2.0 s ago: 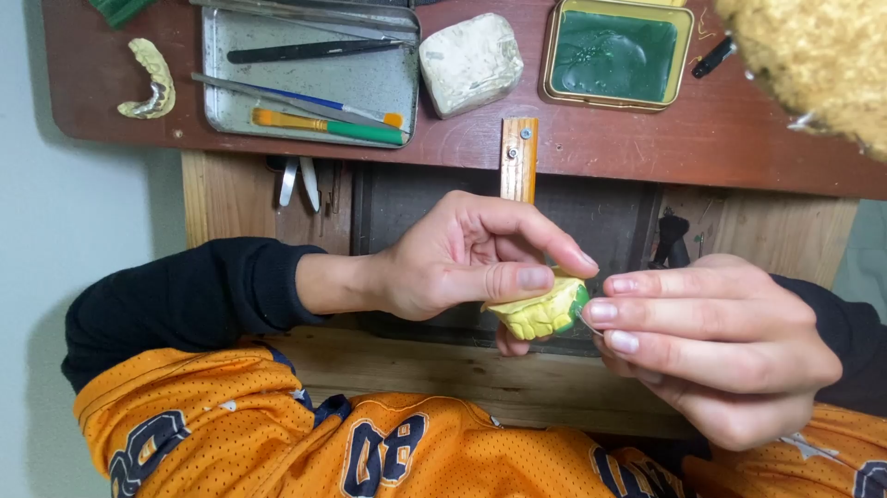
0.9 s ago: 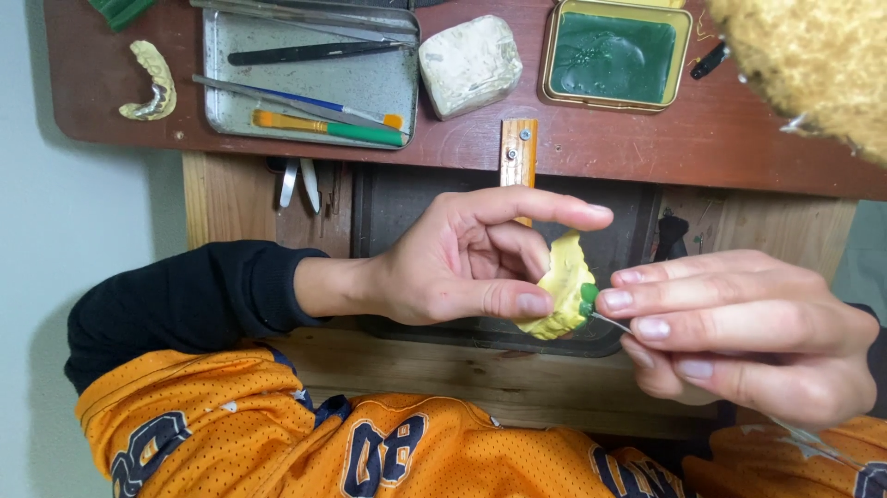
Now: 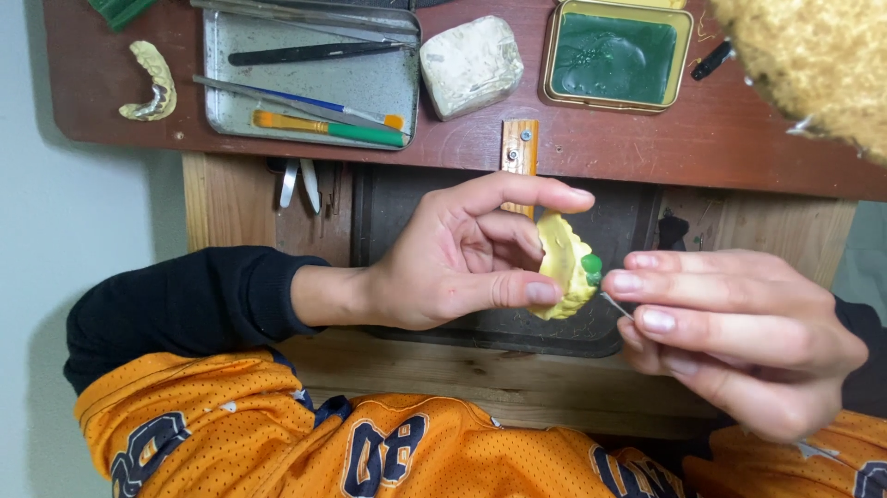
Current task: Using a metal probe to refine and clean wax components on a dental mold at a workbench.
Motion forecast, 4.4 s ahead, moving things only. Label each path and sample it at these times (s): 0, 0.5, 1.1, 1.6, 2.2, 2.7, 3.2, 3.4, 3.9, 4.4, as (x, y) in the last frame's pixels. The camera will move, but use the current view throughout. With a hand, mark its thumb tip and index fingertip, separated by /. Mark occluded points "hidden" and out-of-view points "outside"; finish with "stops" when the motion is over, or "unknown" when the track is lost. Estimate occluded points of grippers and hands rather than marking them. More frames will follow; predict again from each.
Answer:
yellow dental mold with green wax: (567, 266) (562, 252) (558, 261) (537, 270) (553, 230) (563, 219) (560, 219) (557, 217) (556, 205) (554, 203)
double-ended metal probe: (700, 373) (696, 351) (735, 317) (694, 328) (713, 269) (857, 299) (699, 302) (693, 297) (682, 293) (684, 277)
left hand: (553, 300)/(584, 200) (546, 263)/(580, 196) (536, 297)/(560, 228) (550, 292)/(547, 273) (547, 262)/(559, 223) (543, 244)/(558, 212) (541, 242)/(558, 212) (543, 246)/(556, 213) (545, 231)/(560, 192) (546, 231)/(565, 189)
right hand: (631, 339)/(639, 315) (638, 446)/(636, 337) (597, 277)/(701, 315) (575, 277)/(651, 311) (597, 239)/(694, 257) (701, 277)/(831, 281) (683, 272)/(668, 268) (678, 275)/(666, 266) (683, 266)/(672, 251) (718, 249)/(694, 246)

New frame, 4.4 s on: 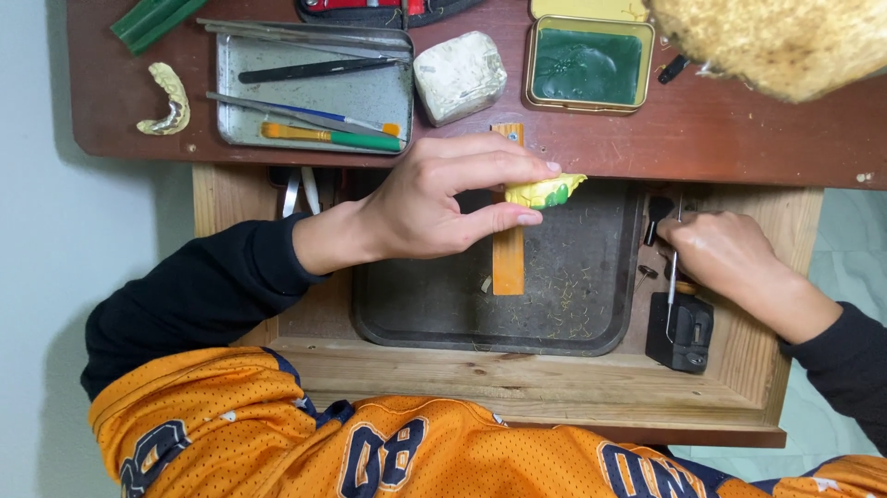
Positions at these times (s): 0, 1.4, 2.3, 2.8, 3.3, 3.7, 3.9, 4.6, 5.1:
yellow dental mold with green wax: (543, 191) (544, 188) (548, 193) (540, 189) (545, 193) (536, 216) (533, 211) (520, 236) (525, 243)
double-ended metal probe: (674, 274) (697, 277) (725, 328) (701, 285) (632, 329) (605, 277) (744, 342) (693, 245) (694, 242)
small black dusting brush: (656, 219) hidden (580, 229) (592, 210) (568, 292) (564, 247) (578, 212) stops
left hand: (538, 218)/(552, 176) (539, 215)/(549, 174) (539, 220)/(556, 179) (538, 216)/(553, 182) (539, 222)/(551, 176) (537, 237)/(555, 189) (526, 227)/(547, 185) (522, 267)/(541, 210) (528, 271)/(549, 219)
right hand: (703, 245)/(681, 243) (666, 253)/(681, 258) (598, 281)/(689, 304) (597, 257)/(688, 286) (592, 301)/(619, 296) (561, 280)/(594, 260) (681, 336)/(635, 322) (611, 268)/(631, 242) (611, 266)/(630, 243)

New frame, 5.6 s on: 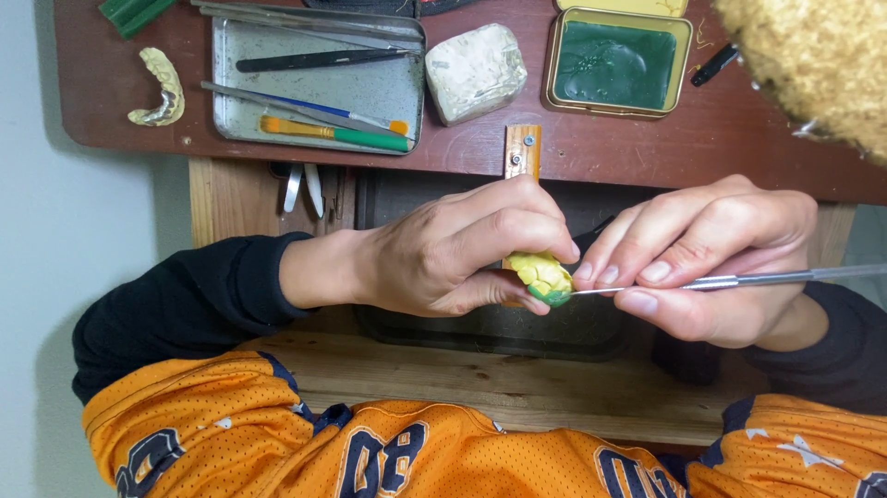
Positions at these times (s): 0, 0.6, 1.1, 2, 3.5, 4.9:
yellow dental mold with green wax: (541, 277) (539, 276) (539, 274) (546, 258) (525, 271) (532, 274)
double-ended metal probe: (728, 281) (731, 281) (729, 280) (745, 313) (702, 387) (673, 379)
left hand: (541, 307)/(568, 252) (544, 308)/(564, 253) (546, 305)/(559, 248) (552, 297)/(554, 238) (562, 304)/(545, 251) (556, 307)/(548, 250)
right hand: (625, 301)/(651, 284) (623, 303)/(649, 288) (622, 299)/(651, 288) (649, 305)/(693, 287) (601, 325)/(635, 336) (587, 330)/(633, 348)

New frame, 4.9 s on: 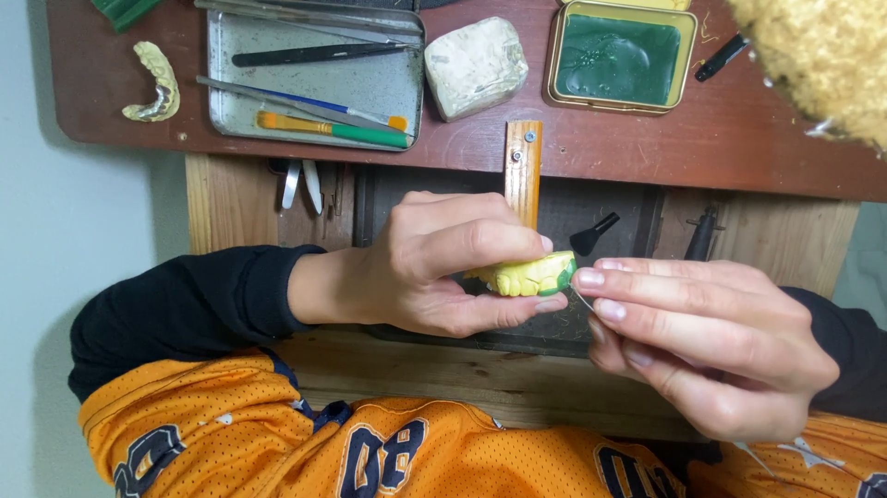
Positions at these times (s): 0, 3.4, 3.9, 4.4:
yellow dental mold with green wax: (531, 274) (539, 160) (535, 166) (547, 193)
double-ended metal probe: (672, 380) hidden hidden (843, 287)
left hand: (554, 307)/(547, 250) (540, 189)/(533, 144) (538, 193)/(530, 148) (545, 223)/(549, 181)

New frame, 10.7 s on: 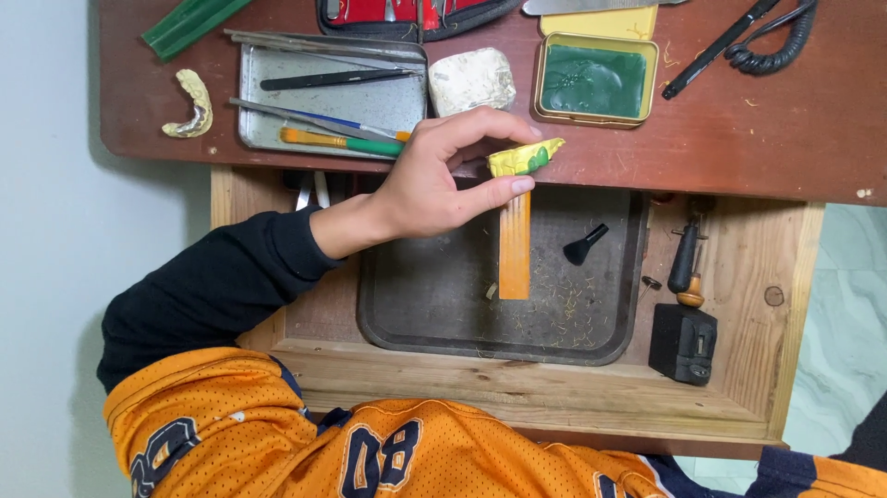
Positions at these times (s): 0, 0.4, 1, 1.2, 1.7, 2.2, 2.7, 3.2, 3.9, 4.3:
yellow dental mold with green wax: (524, 158) (525, 165) (524, 169) (525, 174) (527, 190) (536, 208) (538, 251) (535, 258) (526, 266) (525, 268)
double-ended metal probe: hidden (805, 202) (697, 210) (683, 214) (696, 236) (674, 303) (677, 346) (662, 348) (650, 346) (649, 346)
left hand: (528, 184)/(540, 136) (528, 185)/(542, 144) (527, 194)/(538, 150) (525, 196)/(535, 157) (527, 217)/(537, 174) (543, 238)/(554, 186) (545, 290)/(555, 224) (547, 303)/(554, 230) stops

